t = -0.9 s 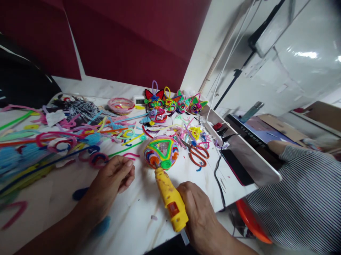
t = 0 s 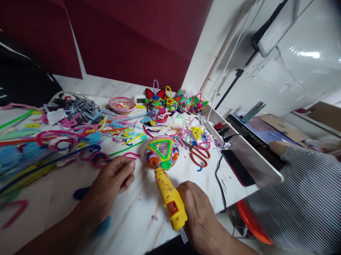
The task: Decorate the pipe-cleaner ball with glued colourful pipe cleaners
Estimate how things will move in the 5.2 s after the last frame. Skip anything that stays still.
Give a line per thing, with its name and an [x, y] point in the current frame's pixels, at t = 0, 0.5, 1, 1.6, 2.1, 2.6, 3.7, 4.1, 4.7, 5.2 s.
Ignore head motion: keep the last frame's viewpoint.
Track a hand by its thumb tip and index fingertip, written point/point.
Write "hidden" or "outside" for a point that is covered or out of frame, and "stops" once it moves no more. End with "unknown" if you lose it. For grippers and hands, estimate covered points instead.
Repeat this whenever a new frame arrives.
yellow hot glue gun: [171, 200] [172, 202] [172, 201] [170, 207] [171, 209] [163, 212] [159, 212] [159, 211] [163, 210] [163, 210]
left hand: [142, 161]/[132, 170] [143, 163]/[134, 170] [143, 164]/[135, 170] [143, 166]/[138, 170] [144, 169]/[140, 165] [145, 167]/[147, 168] [153, 162]/[153, 164] [154, 160]/[155, 163] [155, 160]/[158, 162] [155, 159]/[158, 162]
right hand: [180, 201]/[173, 200] [182, 203]/[173, 201] [182, 201]/[173, 201] [176, 207]/[171, 196] [178, 210]/[171, 192] [173, 217]/[165, 203] [164, 228]/[162, 198] [163, 229]/[161, 199] [182, 186]/[179, 163] [167, 178]/[166, 155]

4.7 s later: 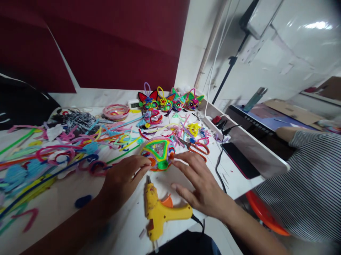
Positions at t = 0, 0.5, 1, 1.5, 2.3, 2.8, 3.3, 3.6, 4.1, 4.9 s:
left hand: [147, 164]/[150, 165] [147, 163]/[150, 165] [149, 164]/[150, 162] [147, 162]/[143, 154] [148, 166]/[139, 151] [133, 155]/[127, 150] [108, 149]/[108, 153] [107, 154]/[109, 161] [117, 159]/[118, 160] [109, 159]/[110, 158]
right hand: [173, 187]/[168, 165] [161, 180]/[159, 157] [158, 181]/[158, 157] [158, 182]/[157, 158] [158, 182]/[157, 158] [181, 165]/[179, 152] [188, 146]/[185, 147] [181, 139]/[179, 141] [185, 140]/[179, 138] [187, 141]/[182, 139]

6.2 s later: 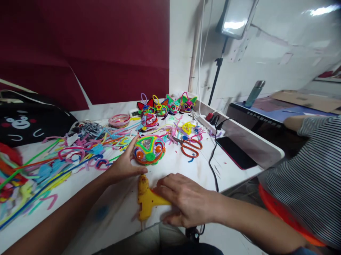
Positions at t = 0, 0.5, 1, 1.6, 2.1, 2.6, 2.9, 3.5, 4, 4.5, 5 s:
yellow hot glue gun: [149, 199] [147, 198] [152, 203] [182, 143] [178, 137] [176, 136] [175, 136] [175, 135] [177, 135] [188, 132] [183, 181]
left hand: [149, 169]/[137, 134] [149, 165]/[138, 132] [148, 165]/[141, 132] [141, 138]/[150, 135] [141, 138]/[151, 136] [141, 139]/[152, 137] [140, 140]/[152, 138] [140, 142]/[151, 139] [139, 142]/[150, 141] [140, 142]/[151, 141] [139, 142]/[154, 140]
right hand: [163, 224]/[152, 192] [164, 213]/[151, 189] [170, 212]/[160, 201] [186, 152]/[180, 154] [181, 140]/[174, 149] [179, 140]/[174, 148] [179, 140]/[174, 148] [179, 139]/[175, 147] [182, 139]/[176, 147] [194, 139]/[182, 141] [197, 191]/[181, 181]

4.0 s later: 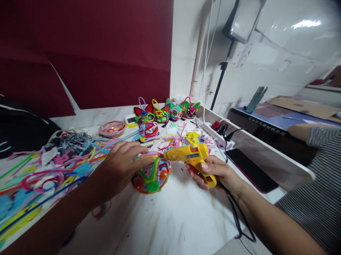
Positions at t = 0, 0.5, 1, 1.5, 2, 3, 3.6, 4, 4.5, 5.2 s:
yellow hot glue gun: [191, 157] [205, 154] [205, 228] [178, 236] [176, 232] stops
left hand: [138, 163]/[153, 160] [140, 162]/[154, 160] [139, 162]/[157, 158] [140, 162]/[160, 157] [138, 158]/[159, 158] [140, 157]/[159, 157] [138, 159]/[160, 157] [139, 158]/[159, 156] [139, 155]/[158, 153] [140, 156]/[158, 153]
right hand: [201, 166]/[190, 172] [217, 167]/[197, 165] outside/[201, 226] outside/[178, 235] outside/[175, 230] [198, 244]/[177, 216] [195, 186]/[185, 191] [197, 172]/[187, 187] [198, 168]/[188, 185] [198, 165]/[188, 182]

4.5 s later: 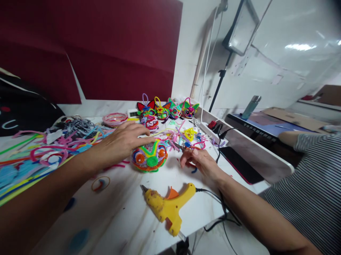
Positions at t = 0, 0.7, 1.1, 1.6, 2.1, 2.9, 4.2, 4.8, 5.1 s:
pipe-cleaner ball with green triangle and orange eyes: [150, 155] [150, 154] [150, 154] [150, 155] [149, 153] [149, 152] [150, 150] stops
left hand: [139, 140]/[157, 140] [140, 141]/[157, 140] [141, 140]/[156, 141] [141, 141]/[157, 141] [142, 140]/[156, 139] [141, 139]/[156, 138] [142, 132]/[149, 124] [150, 154]/[139, 128] [150, 152]/[137, 128]
right hand: [191, 150]/[181, 167] [191, 147]/[182, 165] [192, 147]/[182, 164] [191, 148]/[182, 166] [174, 159]/[174, 151] [157, 159]/[158, 137] [159, 154]/[160, 136] stops

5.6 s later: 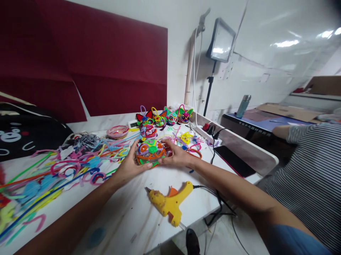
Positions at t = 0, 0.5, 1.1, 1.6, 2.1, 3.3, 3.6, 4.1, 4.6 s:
yellow hot glue gun: [169, 203] [169, 203] [169, 203] [165, 206] [181, 192] [177, 172] stops
right hand: [157, 163]/[159, 142] [156, 166]/[158, 142] [173, 179]/[168, 161] [176, 214]/[167, 200] [188, 194]/[180, 188] [180, 180]/[180, 180] stops

